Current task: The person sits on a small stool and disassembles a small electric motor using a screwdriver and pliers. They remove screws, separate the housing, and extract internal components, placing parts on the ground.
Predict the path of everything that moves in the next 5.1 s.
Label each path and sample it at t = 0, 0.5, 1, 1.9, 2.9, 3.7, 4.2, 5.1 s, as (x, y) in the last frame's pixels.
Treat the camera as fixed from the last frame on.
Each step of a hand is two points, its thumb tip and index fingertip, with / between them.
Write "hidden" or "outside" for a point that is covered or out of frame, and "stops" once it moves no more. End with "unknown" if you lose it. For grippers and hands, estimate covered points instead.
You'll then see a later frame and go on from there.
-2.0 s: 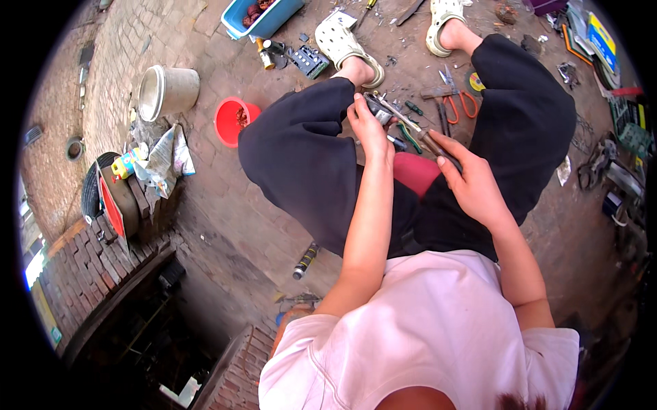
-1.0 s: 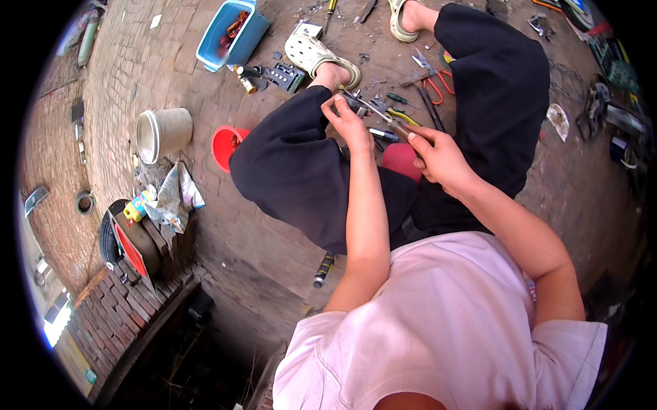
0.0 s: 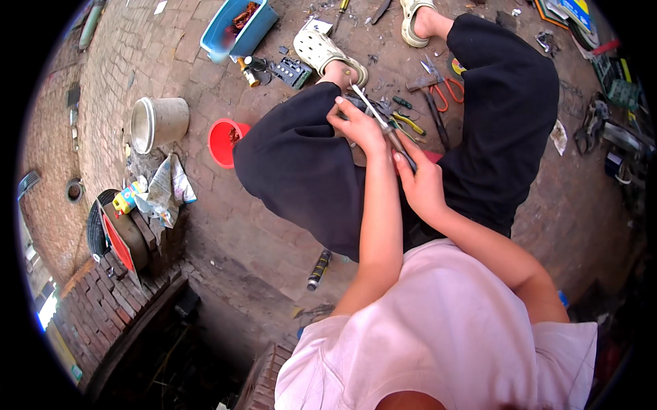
small black electric motor: (355, 106) (368, 97) (365, 99) (355, 102) (357, 102) (360, 101) (358, 100) (354, 103)
large brown-handled screwdriver: (386, 128) (432, 86) (410, 105) (400, 127) (407, 128) (422, 128) (434, 127) (414, 130)
left hand: (337, 98)/(344, 97) (338, 93)/(354, 84) (337, 94)/(351, 88) (341, 95)/(340, 93) (330, 94)/(341, 89) (333, 93)/(363, 87) (331, 87)/(371, 87) (333, 94)/(359, 90)
right hand: (399, 155)/(401, 135) (416, 114)/(420, 116) (425, 130)/(419, 114) (411, 146)/(404, 126) (415, 153)/(413, 132) (436, 148)/(431, 126) (456, 145)/(445, 118) (427, 151)/(423, 128)

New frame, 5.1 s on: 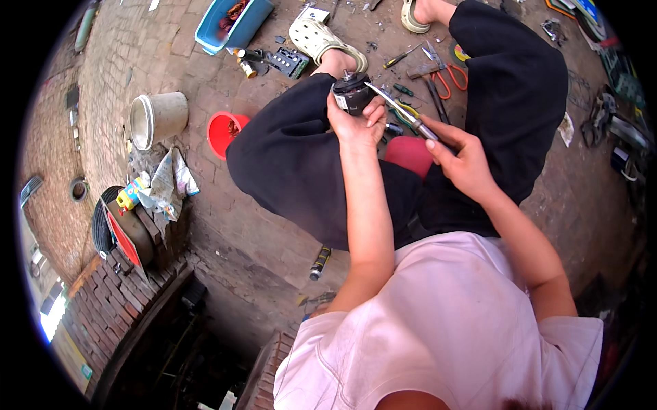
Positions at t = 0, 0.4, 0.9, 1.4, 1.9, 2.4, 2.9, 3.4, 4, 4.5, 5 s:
small black electric motor: (352, 93) (379, 98) (363, 96) (369, 95) (363, 92) (361, 92) (351, 92) (346, 94) (347, 96) (342, 94) (379, 95)
large brown-handled screwdriver: (414, 122) (404, 91) (445, 118) (456, 109) (435, 124) (426, 126) (412, 122) (402, 121) (402, 124) (389, 126) (405, 96)
left hand: (330, 84)/(357, 81) (349, 87)/(383, 87) (336, 83)/(368, 83) (341, 83)/(365, 80) (345, 90)/(349, 74) (348, 86)/(344, 74) (345, 81)/(341, 79) (342, 82)/(336, 82) (349, 85)/(338, 84) (330, 82)/(329, 82) (350, 88)/(359, 81)
right hand: (428, 144)/(423, 120) (418, 113)/(411, 96) (469, 138)/(457, 114) (473, 130)/(469, 112) (452, 149)/(446, 131) (442, 149)/(436, 133) (424, 143)/(422, 129) (413, 140)/(410, 133) (407, 138)/(403, 134) (395, 143)/(397, 130) (414, 121)/(418, 102)

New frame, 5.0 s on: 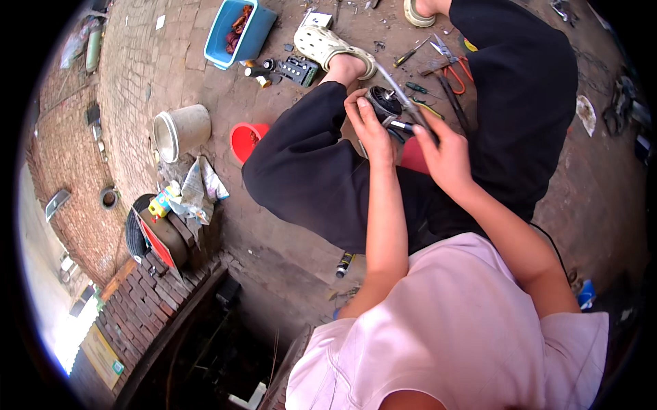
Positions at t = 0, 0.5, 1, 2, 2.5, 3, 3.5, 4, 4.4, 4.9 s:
small black electric motor: (382, 104) (370, 117) (376, 134) (383, 151) (350, 108) (319, 120) (339, 125) (339, 126) (338, 125) (325, 127)
large brown-handled screwdriver: (407, 104) (382, 73) (385, 78) (409, 80) (375, 28) (471, 117) (468, 111) (466, 113) (460, 107) (422, 112)
left hand: (352, 100)/(361, 91) (333, 106)/(372, 101) (337, 118)/(385, 115) (416, 180)/(373, 116) (296, 95)/(358, 78) (264, 107)/(329, 87) (302, 120)/(337, 93) (311, 121)/(337, 91) (310, 120)/(335, 92) (302, 120)/(323, 100)
right hand: (417, 129)/(420, 107) (389, 131)/(390, 94) (399, 141)/(394, 99) (417, 154)/(413, 109) (401, 113)/(392, 55) (519, 137)/(494, 98) (517, 133)/(494, 95) (520, 131)/(494, 92) (518, 123)/(488, 84) (470, 123)/(448, 99)

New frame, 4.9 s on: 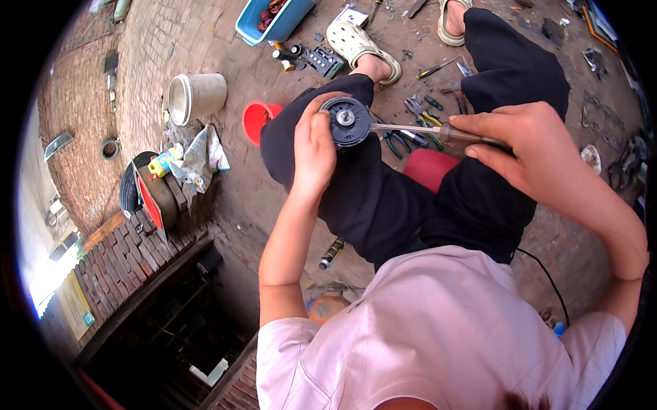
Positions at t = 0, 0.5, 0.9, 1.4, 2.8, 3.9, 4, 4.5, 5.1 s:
small black electric motor: (345, 122) (337, 122) (330, 118) (328, 78) (382, 32) (381, 29) (382, 30) (383, 29) (384, 25)
large brown-handled screwdriver: (439, 131) (424, 141) (420, 146) (435, 81) (410, 30) (412, 21) (413, 19) (414, 20) (409, 24)
left hand: (325, 111)/(348, 97) (316, 111)/(336, 102) (306, 110)/(329, 100) (302, 57)/(327, 53) (385, 21)/(379, 19) (377, 29)/(378, 23) (377, 28)/(378, 23) (377, 27)/(377, 24) (387, 30)/(398, 16)
right hand: (480, 152)/(466, 125) (453, 161)/(445, 139) (444, 171)/(438, 144) (478, 98)/(459, 67) (420, 26)/(418, 30) (423, 19)/(422, 25) (422, 17)/(422, 23) (424, 18)/(424, 23) (415, 21)/(417, 26)

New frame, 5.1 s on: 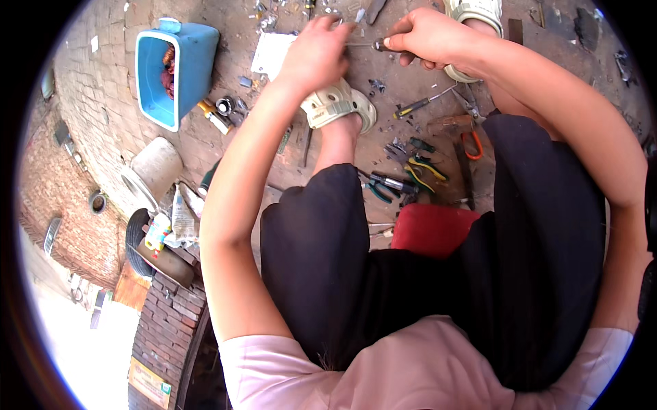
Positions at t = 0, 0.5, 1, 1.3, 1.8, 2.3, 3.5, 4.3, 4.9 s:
large brown-handled screwdriver: (378, 45) (382, 33) (372, 52) (391, 59) (311, 21) (238, 47) (255, 44) (276, 38) (274, 44)
small yellow-and-black screwdriver: (423, 102) (423, 102) (423, 102) (423, 102) (426, 100) (384, 70) (364, 64) (353, 64) (353, 82)
left hand: (342, 54)/(354, 22) (381, 84)/(370, 41) (318, 55)/(316, 37) (380, 64)/(391, 32) (329, 27)/(330, 21) (260, 38)/(253, 30) (272, 39)/(267, 32) (305, 35)/(297, 28) (309, 39)/(301, 32)
right hand: (388, 42)/(392, 44) (380, 38)/(390, 49) (375, 58)/(389, 62) (390, 42)/(383, 65) (420, 99)/(427, 117) (378, 76)/(386, 76) (361, 67)/(371, 80) (353, 66)/(352, 82) (353, 55)/(359, 68)

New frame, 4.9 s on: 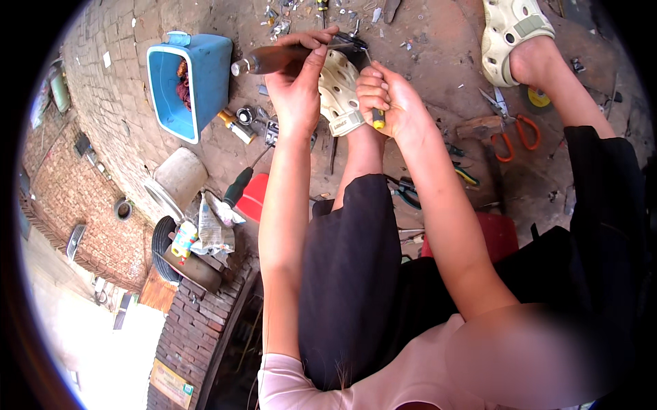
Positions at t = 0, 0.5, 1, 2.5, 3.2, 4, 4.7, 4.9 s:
large brown-handled screwdriver: (287, 56) (289, 60) (284, 50) (363, 101) (381, 102) (387, 79) (374, 57) (348, 75)
small yellow-and-black screwdriver: (375, 90) (377, 89) (378, 85) (385, 92) hidden hidden hidden (408, 98)
left hand: (324, 48)/(314, 42) (322, 55)/(317, 48) (314, 17)/(318, 52) (393, 105)/(383, 101) (396, 110)/(392, 104) (345, 33)/(348, 26) (353, 32)/(351, 23) (352, 28)/(351, 21)
right hand: (372, 61)/(379, 75) (373, 60)/(386, 76) (372, 59)/(387, 74) (387, 65)/(373, 77) (406, 105)/(411, 102) (410, 99)/(407, 90) (366, 71)/(374, 70) (329, 87)/(350, 68)

